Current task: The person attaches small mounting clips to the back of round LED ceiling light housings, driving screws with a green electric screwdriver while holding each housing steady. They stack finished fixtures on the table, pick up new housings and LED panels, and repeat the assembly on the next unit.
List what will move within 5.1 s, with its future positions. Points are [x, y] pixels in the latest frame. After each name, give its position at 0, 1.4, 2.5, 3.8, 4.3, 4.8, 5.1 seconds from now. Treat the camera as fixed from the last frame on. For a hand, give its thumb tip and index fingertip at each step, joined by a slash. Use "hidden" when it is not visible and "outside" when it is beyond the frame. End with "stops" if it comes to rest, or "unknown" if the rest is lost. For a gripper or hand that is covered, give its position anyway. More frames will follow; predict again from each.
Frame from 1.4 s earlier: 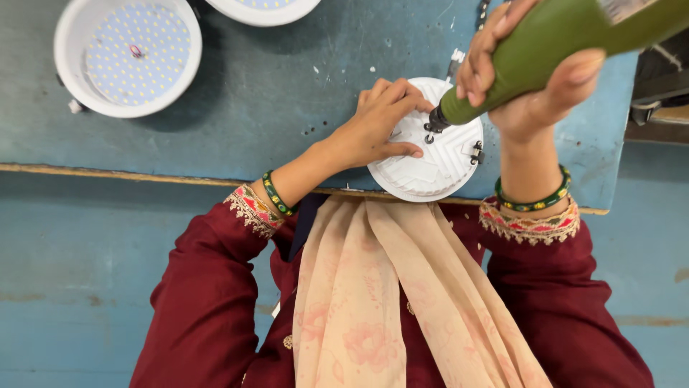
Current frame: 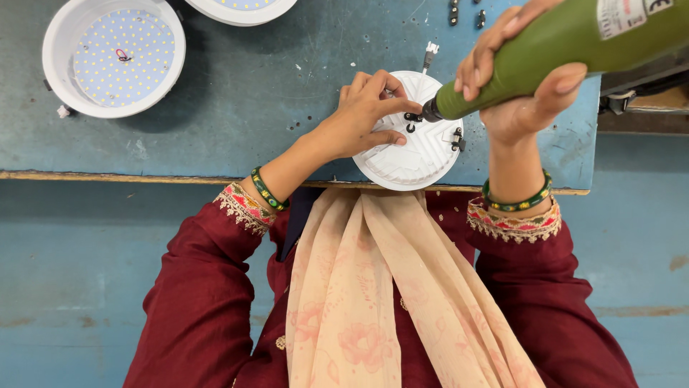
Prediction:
green electric screwdriver: [549, 52] [599, 44] [610, 18] stops
round white LED housing: [407, 130] [407, 130] [385, 15] outside hidden hidden hidden
left hand: [404, 149]/[419, 115] [388, 148]/[398, 107] outside outside outside unknown
right hand: [579, 87]/[513, 40] [609, 60]/[561, 13] [535, 116]/[526, 97] [464, 129]/[465, 122] [456, 122]/[464, 111] [458, 128]/[466, 118] [488, 135]/[490, 127]

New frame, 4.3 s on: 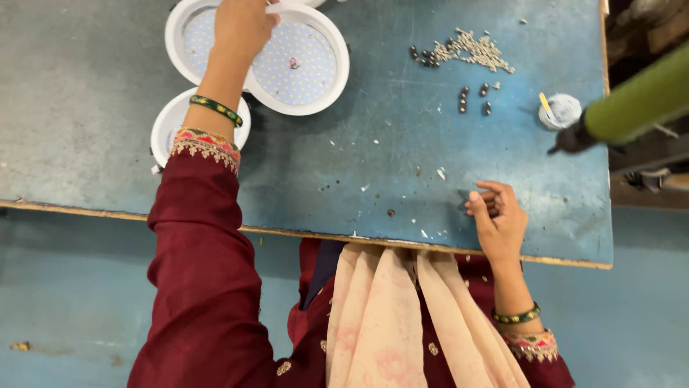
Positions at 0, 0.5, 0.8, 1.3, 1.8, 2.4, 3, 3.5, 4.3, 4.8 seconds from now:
small black clip: [462, 106] [462, 106] [462, 106] [462, 106] [462, 106] [462, 106] [462, 106] [456, 107] [402, 164] [418, 182]
right hand: [472, 194]/[479, 185] [473, 199]/[481, 191] [501, 208]/[504, 200] [452, 209]/[464, 190] [448, 205]/[457, 189] [437, 226]/[427, 208] [415, 222]/[422, 198] [415, 222]/[423, 198] [419, 224]/[423, 201] [423, 223]/[425, 201]

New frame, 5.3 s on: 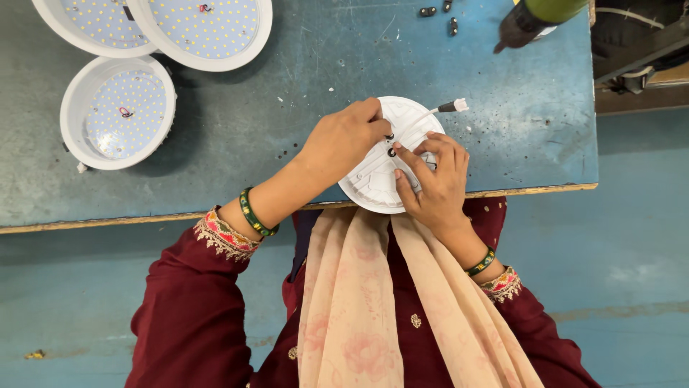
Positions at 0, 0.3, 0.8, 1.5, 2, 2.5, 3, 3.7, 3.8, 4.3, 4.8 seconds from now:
green electric screwdriver: [544, 13] [544, 13] [544, 13] [544, 13] [543, 10] [504, 51] [503, 55] [495, 58] [493, 58] [487, 46] [496, 49]
small black clip: [389, 136] [389, 135] [395, 141] stops
left hand: [376, 137]/[382, 131] [383, 139]/[386, 125] [390, 144]/[394, 135] [390, 139]/[396, 136] [398, 145]/[394, 138] [402, 151]/[399, 143] [403, 152]/[401, 143] [404, 151]/[400, 144] [404, 151]/[400, 144] [403, 148]/[399, 139] [403, 151]/[400, 138]
right hand: [399, 171]/[397, 147] [396, 173]/[396, 147] [398, 172]/[397, 150] [561, 123]/[547, 96] outside [620, 53]/[494, 57] [621, 53]/[498, 69] [634, 62]/[490, 60] [617, 55]/[478, 61] [607, 49]/[459, 52] [598, 73]/[473, 46]

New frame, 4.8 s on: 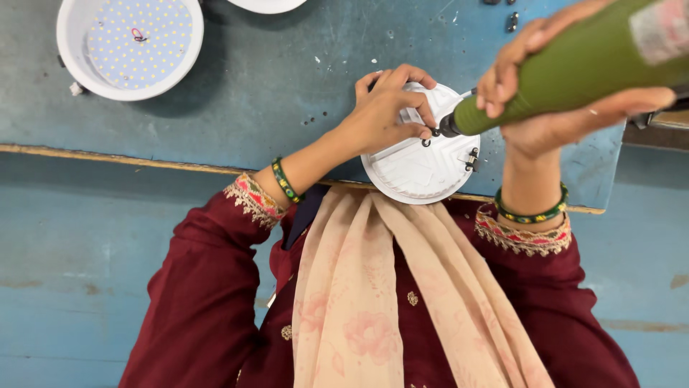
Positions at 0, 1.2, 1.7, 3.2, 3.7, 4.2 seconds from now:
green electric screwdriver: [581, 67] [549, 51] [561, 82] [560, 89] [537, 78] [545, 84]
left hand: [426, 143]/[427, 129] [427, 168]/[437, 121] [424, 161]/[434, 125] [420, 163]/[439, 125] [428, 131]/[434, 127] [431, 133]/[436, 127]
right hand: [670, 115]/[541, 55] [679, 81]/[535, 64] [659, 134]/[572, 38] [658, 139]/[537, 63] [632, 122]/[534, 41] [648, 123]/[548, 56]

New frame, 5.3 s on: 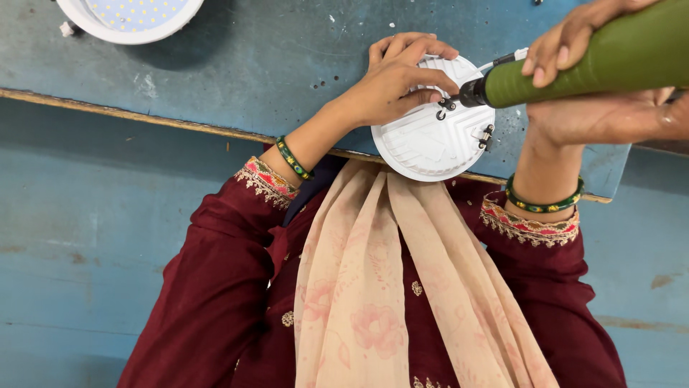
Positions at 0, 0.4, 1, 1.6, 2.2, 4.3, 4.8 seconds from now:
green electric screwdriver: [598, 59] [590, 53] [578, 37] [596, 47] outside outside outside
round white LED housing: [433, 116] [433, 116] [433, 118] [433, 114] [437, 118] outside outside
left hand: [437, 102]/[449, 99] [433, 97]/[446, 98] [432, 94]/[447, 93] [434, 83]/[448, 75] [400, 165]/[431, 135] outside outside
right hand: outside/[618, 18] outside/[603, 13] outside/[572, 14] [673, 80]/[566, 15] [680, 108]/[682, 34] [544, 115]/[533, 100] [549, 100]/[529, 93]

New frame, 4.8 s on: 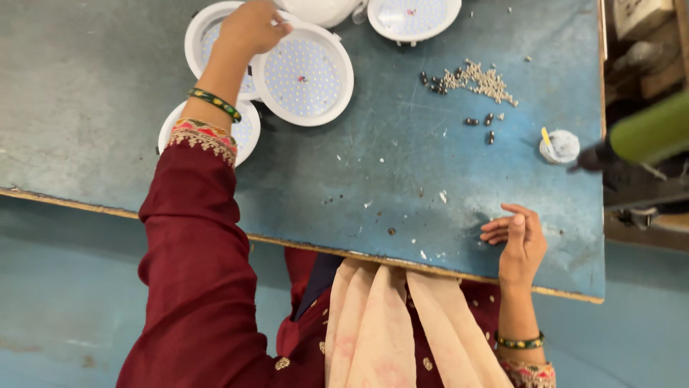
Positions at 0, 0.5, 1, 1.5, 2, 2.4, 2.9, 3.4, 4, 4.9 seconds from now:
round white LED housing: [303, 74] [378, 92] [422, 218] [426, 220] [426, 220] [417, 210] [425, 222] [422, 224] [408, 214] [444, 161]
left hand: [292, 28]/[281, 25] [369, 79]/[372, 74] [376, 254]/[391, 252] [415, 230]/[421, 221] [382, 226]/[397, 202] [403, 251]/[393, 231] [411, 198]/[411, 189] [426, 225]/[429, 216] [388, 199]/[402, 187] [409, 122]/[414, 120]
right hand: [519, 214]/[504, 207] [511, 220]/[502, 214] [511, 219]/[505, 217] [503, 219]/[501, 218] [449, 283]/[458, 265] [453, 241]/[465, 214] [480, 227]/[482, 217] [444, 219]/[454, 198] [415, 261]/[451, 234] [505, 171]/[496, 165]

